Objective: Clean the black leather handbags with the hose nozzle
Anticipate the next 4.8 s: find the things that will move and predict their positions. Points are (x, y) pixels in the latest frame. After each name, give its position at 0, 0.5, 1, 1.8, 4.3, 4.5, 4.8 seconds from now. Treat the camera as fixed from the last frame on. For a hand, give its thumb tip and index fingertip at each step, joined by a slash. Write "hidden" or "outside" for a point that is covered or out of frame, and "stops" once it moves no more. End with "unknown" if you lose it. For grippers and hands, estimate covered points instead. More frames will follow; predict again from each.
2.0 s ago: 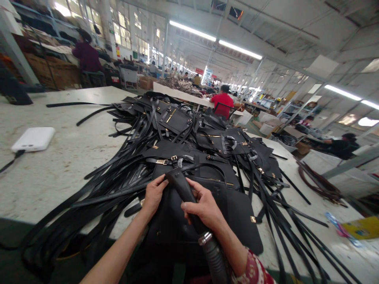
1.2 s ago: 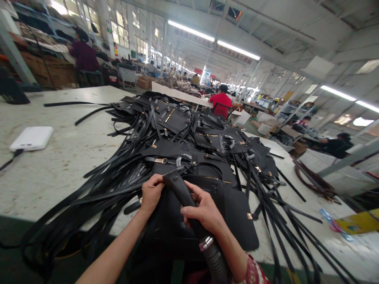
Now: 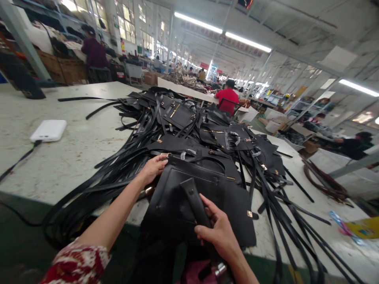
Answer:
black hose nozzle: (196, 205) (194, 214) (174, 246) (178, 230) (233, 249) (232, 229) (222, 198)
black leather handbag: (200, 204) (199, 205) (199, 207) (203, 205) hidden (194, 196) (195, 198)
left hand: (169, 162)/(166, 159) (156, 220)/(158, 220) stops
right hand: (196, 229)/(200, 194) (194, 243)/(197, 203) outside/(178, 233) (186, 263)/(178, 215) outside/(233, 237) (235, 255)/(233, 219) (219, 208)/(223, 187)

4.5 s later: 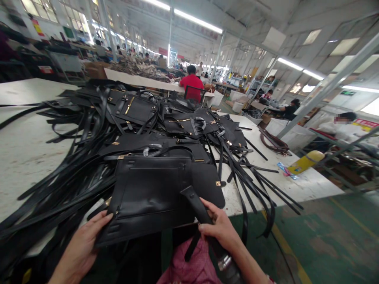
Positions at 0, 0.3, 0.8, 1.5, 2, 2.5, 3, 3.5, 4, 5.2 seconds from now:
black hose nozzle: (198, 209) (187, 185) (210, 195) (203, 214) (209, 202) (210, 196) (213, 188) (243, 200) (220, 204) (194, 163)
black leather handbag: (161, 192) (162, 193) (166, 202) (167, 223) (169, 224) (171, 221) (174, 217) (115, 114) (159, 173) (153, 176)
left hand: (116, 216)/(114, 211) (115, 201)/(109, 192) (186, 182)/(185, 164) (188, 180)/(184, 182) (185, 178)/(184, 180) unknown
right hand: (201, 230)/(200, 200) (183, 195)/(187, 174) (208, 205)/(215, 186) (212, 253)/(206, 209) (210, 221)/(210, 192) (209, 208)/(208, 184) (213, 203)/(217, 180) (245, 217)/(247, 195) (221, 227)/(222, 199) (193, 170)/(192, 156)

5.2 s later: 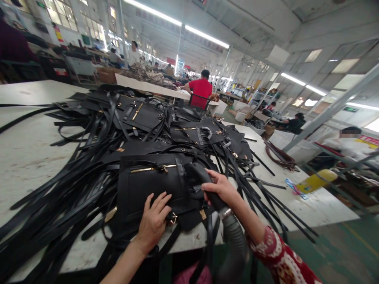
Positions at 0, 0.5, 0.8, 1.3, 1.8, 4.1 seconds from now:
black hose nozzle: (204, 180) (212, 203) (198, 207) (219, 208) (213, 220) (221, 208)
pink thread snips: (296, 189) (296, 189) (296, 189) (296, 189) (296, 189) (270, 197)
left hand: (163, 215)/(172, 214) (163, 214)/(172, 214) (166, 216)/(173, 214) (188, 197)/(189, 196) (188, 196)/(187, 198) (227, 235)/(234, 223)
right hand: (204, 188)/(202, 171) (211, 216)/(209, 189) (199, 223)/(199, 195) (218, 226)/(221, 200) (219, 249)/(215, 211) (270, 190)/(267, 191)

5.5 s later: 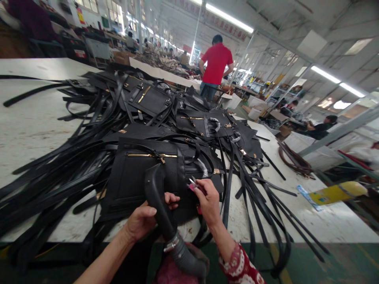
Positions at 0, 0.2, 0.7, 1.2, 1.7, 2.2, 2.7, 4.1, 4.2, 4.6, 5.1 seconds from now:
black hose nozzle: (156, 197) (155, 196) (160, 197) (158, 203) (159, 203) (207, 214) (191, 180) (203, 155) (198, 151) (191, 159) (126, 240)
pink thread snips: (197, 188) (209, 208) (239, 204) (279, 207) (257, 213) stops
left hand: (154, 214)/(168, 201) (154, 213)/(168, 201) (155, 202)/(167, 196) (154, 210)/(167, 201) (162, 217)/(173, 207) (172, 204)/(171, 185) (171, 206)/(177, 190) (167, 207)/(176, 191) (168, 208)/(176, 192) (112, 211)/(115, 196) (102, 219)/(110, 209)
right hand: (198, 189)/(194, 185) (213, 204)/(211, 200) (242, 207)/(240, 200) (277, 202)/(278, 199) (228, 218)/(230, 202) (218, 251)/(210, 208) (193, 204)/(196, 168) (205, 165)/(203, 146) (198, 163)/(198, 145) (188, 188)/(193, 151) outside/(133, 223)

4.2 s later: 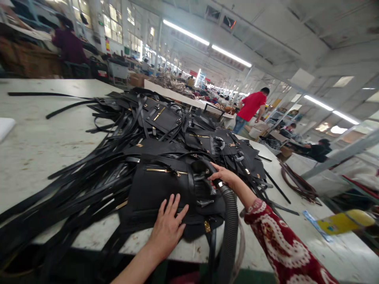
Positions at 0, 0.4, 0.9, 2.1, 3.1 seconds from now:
black hose nozzle: (210, 168) (208, 175) (151, 247) (149, 272) (168, 207)
black leather handbag: (172, 192) (174, 197) (175, 199) (175, 204) (174, 209)
left hand: (181, 222)/(190, 206) (138, 218)/(140, 205) (127, 226)/(133, 217) (125, 232)/(134, 209) (143, 189)/(147, 179)
right hand: (211, 179)/(210, 162) (206, 202)/(209, 168) outside/(157, 231) outside/(151, 259) (171, 247)/(173, 196)

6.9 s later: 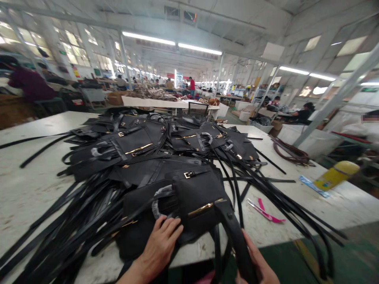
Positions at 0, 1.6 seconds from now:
black hose nozzle: (235, 234) (186, 203)
black leather handbag: (175, 207) (167, 209)
left hand: (175, 236)/(186, 228) (169, 234)/(172, 217)
right hand: (241, 266)/(240, 230) (189, 225)/(186, 189)

